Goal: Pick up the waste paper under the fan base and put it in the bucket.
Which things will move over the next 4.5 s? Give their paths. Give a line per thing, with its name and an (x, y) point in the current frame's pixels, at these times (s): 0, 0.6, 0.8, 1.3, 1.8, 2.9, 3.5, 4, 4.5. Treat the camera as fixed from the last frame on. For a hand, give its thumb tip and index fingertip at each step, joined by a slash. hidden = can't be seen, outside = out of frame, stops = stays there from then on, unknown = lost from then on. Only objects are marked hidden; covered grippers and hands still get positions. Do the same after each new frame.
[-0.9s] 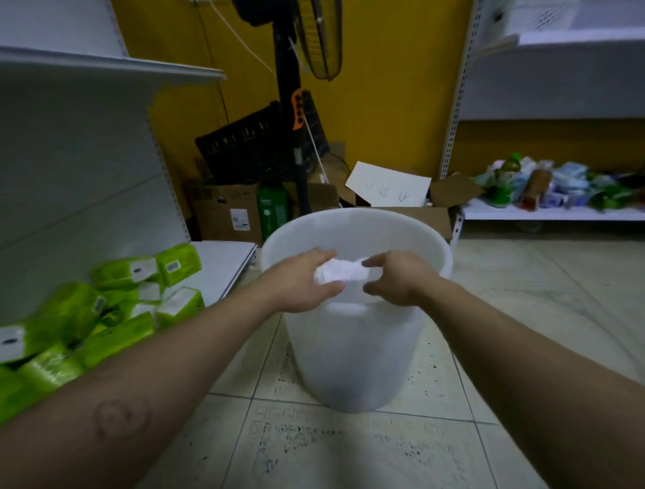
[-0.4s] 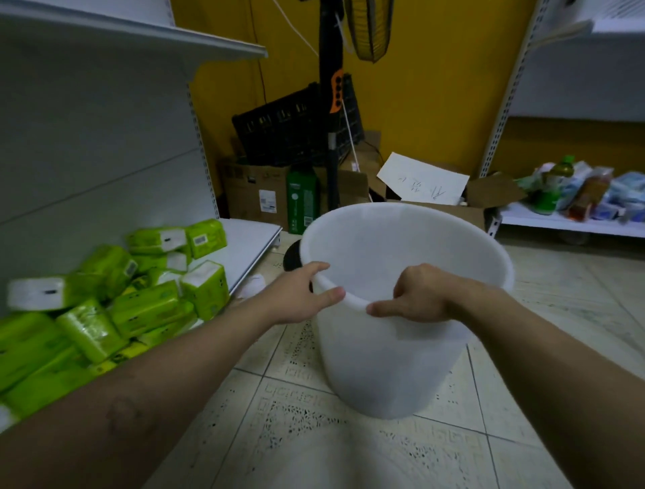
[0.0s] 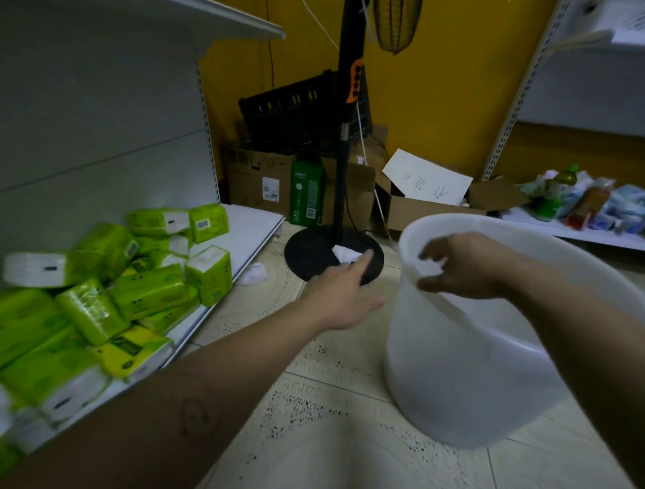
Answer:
white plastic bucket: (494, 333) (468, 356) stops
crumpled white tissue: (252, 273) (252, 273) (252, 273) (252, 273) (252, 273) (332, 228) (483, 202) (475, 268) hidden
folded white tissue: (346, 254) (346, 254) (346, 254) (346, 254) (346, 254) (355, 218) (525, 255) (504, 313) hidden
left hand: (387, 296)/(370, 244) (270, 314)/(262, 291) (266, 292)/(259, 270) (279, 276)/(267, 260) (295, 284)/(291, 274) (334, 239)/(336, 237) (484, 246)/(490, 246) (486, 295)/(486, 280) (642, 252)/(609, 228)
right hand: (417, 283)/(419, 260) (300, 308)/(305, 287) (306, 266)/(312, 250) (338, 251)/(342, 243) (357, 261)/(359, 260) (363, 218)/(354, 216) (542, 247)/(531, 244) (533, 283)/(540, 263) outside

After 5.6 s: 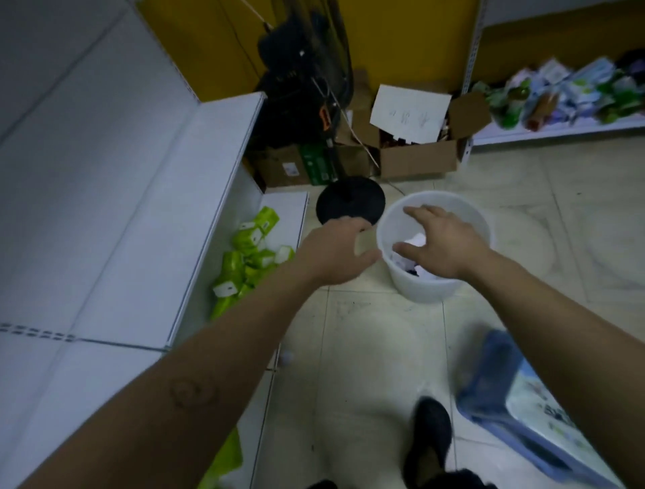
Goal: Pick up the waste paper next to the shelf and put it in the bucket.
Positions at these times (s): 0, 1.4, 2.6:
small white paper ball: (285, 358) hidden (309, 358)
left hand: (382, 249)/(368, 220) (241, 435)/(232, 406) (313, 360)/(308, 358)
right hand: (395, 243)/(407, 203) (268, 424)/(283, 366) (317, 335)/(308, 323)

